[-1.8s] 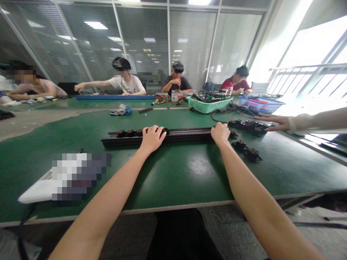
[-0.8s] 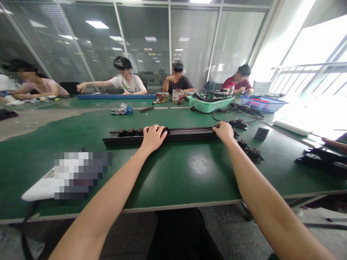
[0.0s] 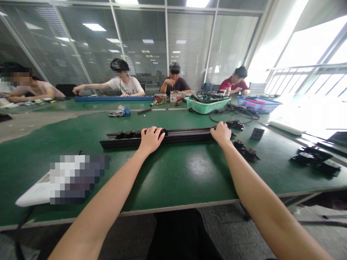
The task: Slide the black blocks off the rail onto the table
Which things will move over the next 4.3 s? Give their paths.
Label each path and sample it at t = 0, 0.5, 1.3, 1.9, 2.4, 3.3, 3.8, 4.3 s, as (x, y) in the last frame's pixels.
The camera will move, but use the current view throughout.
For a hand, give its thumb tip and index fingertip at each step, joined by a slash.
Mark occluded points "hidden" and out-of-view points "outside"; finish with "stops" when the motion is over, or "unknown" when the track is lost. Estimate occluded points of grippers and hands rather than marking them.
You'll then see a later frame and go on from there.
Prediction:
black socket block: (220, 129) (222, 129) (225, 128) (227, 128) (228, 127) (232, 128) (239, 131) (238, 130)
right hand: (214, 128)/(218, 126) (217, 128)/(221, 126) (220, 128)/(224, 126) (221, 128)/(225, 126) (222, 129)/(228, 126) (223, 129)/(225, 127) (233, 130)/(234, 127) unknown

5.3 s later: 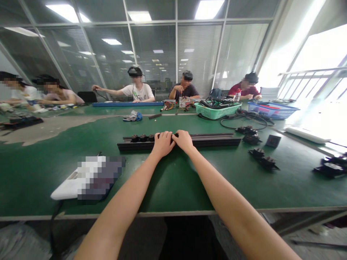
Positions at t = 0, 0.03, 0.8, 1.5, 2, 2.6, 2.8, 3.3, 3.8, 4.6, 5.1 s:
right hand: (173, 135)/(174, 137) (173, 135)/(174, 137) (174, 136)/(175, 137) (174, 135)/(176, 138) (176, 135)/(178, 138) (176, 136)/(178, 136) (176, 137)/(179, 136) (177, 137)/(179, 134) (179, 137)/(181, 134) stops

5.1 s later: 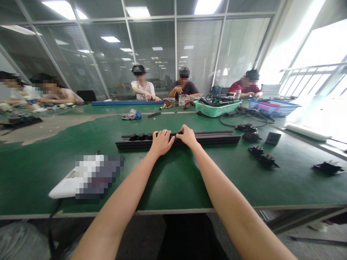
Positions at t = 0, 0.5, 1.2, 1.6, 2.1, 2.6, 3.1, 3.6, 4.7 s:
black socket block: (183, 133) (183, 132) (184, 133) (184, 133) (185, 133) (186, 133) (188, 133) (190, 132) (191, 133)
right hand: (177, 135)/(180, 133) (178, 135)/(180, 133) (179, 135)/(182, 133) (179, 135)/(182, 133) (179, 135)/(183, 133) (180, 135)/(184, 132) (182, 135)/(186, 132) stops

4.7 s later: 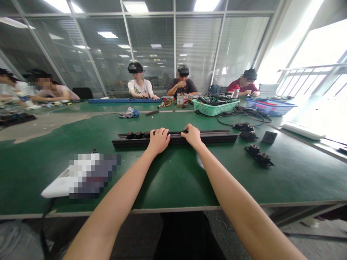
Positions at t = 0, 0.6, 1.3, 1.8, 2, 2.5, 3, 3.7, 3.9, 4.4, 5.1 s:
black socket block: (188, 131) (189, 131) (190, 131) (190, 131) (191, 131) (191, 131) (192, 131) (193, 131) (193, 131) stops
right hand: (182, 133)/(184, 132) (183, 133)/(185, 132) (184, 133)/(186, 132) (184, 134)/(186, 132) (185, 133)/(187, 132) (185, 133)/(187, 132) (187, 133)/(188, 131) (188, 133)/(189, 131) (188, 133)/(190, 132) stops

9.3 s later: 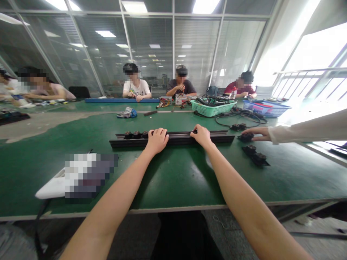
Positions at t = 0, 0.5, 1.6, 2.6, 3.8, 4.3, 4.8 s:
right hand: (192, 133)/(193, 131) (192, 133)/(194, 132) (194, 134)/(196, 132) (197, 132)/(199, 131) (197, 133)/(200, 131) (198, 133)/(202, 131) (200, 133)/(204, 131)

